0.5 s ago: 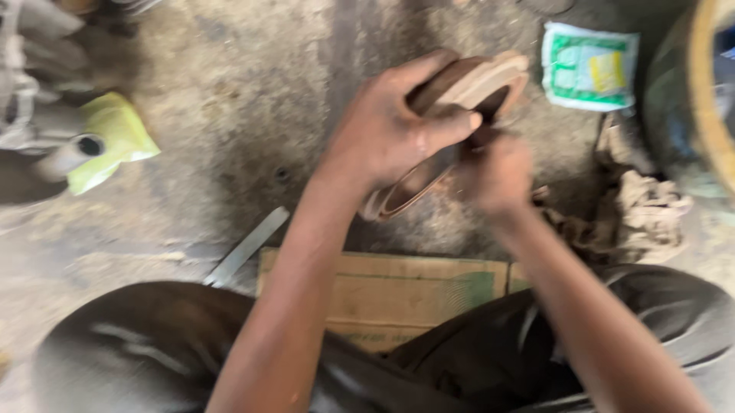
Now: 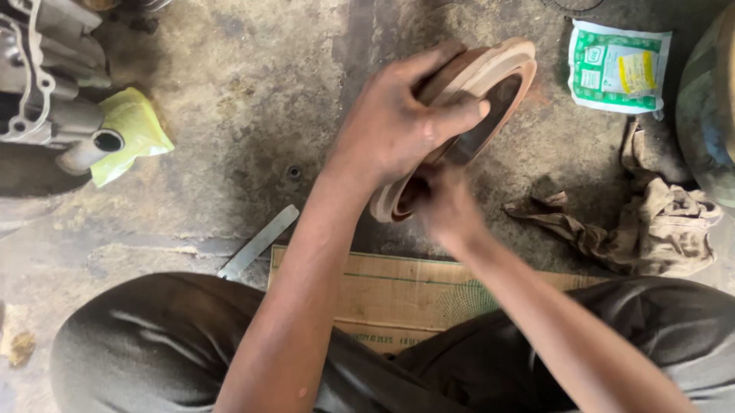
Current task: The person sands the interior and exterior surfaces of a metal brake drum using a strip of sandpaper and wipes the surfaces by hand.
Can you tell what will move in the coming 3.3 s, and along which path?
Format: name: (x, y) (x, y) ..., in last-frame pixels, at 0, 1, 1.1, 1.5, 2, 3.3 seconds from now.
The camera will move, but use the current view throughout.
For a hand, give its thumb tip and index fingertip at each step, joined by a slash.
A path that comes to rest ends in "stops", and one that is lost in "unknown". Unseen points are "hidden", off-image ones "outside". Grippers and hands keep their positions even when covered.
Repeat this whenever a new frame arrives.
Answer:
rusty metal brake drum: (457, 128) (455, 132) (457, 122) (465, 131) (464, 139) (431, 135)
dark strip of sandpaper: (411, 193) (492, 109) (479, 127) (427, 196) (467, 168) (540, 56)
left hand: (479, 124)/(446, 53) (472, 123)/(453, 52) (479, 124)/(460, 45) (496, 134)/(469, 55) (490, 142)/(464, 63) (447, 167)/(423, 57)
right hand: (418, 192)/(414, 188) (476, 131)/(472, 129) (429, 170)/(426, 169) (423, 187)/(419, 173) (441, 169)/(432, 161) (572, 63)/(536, 51)

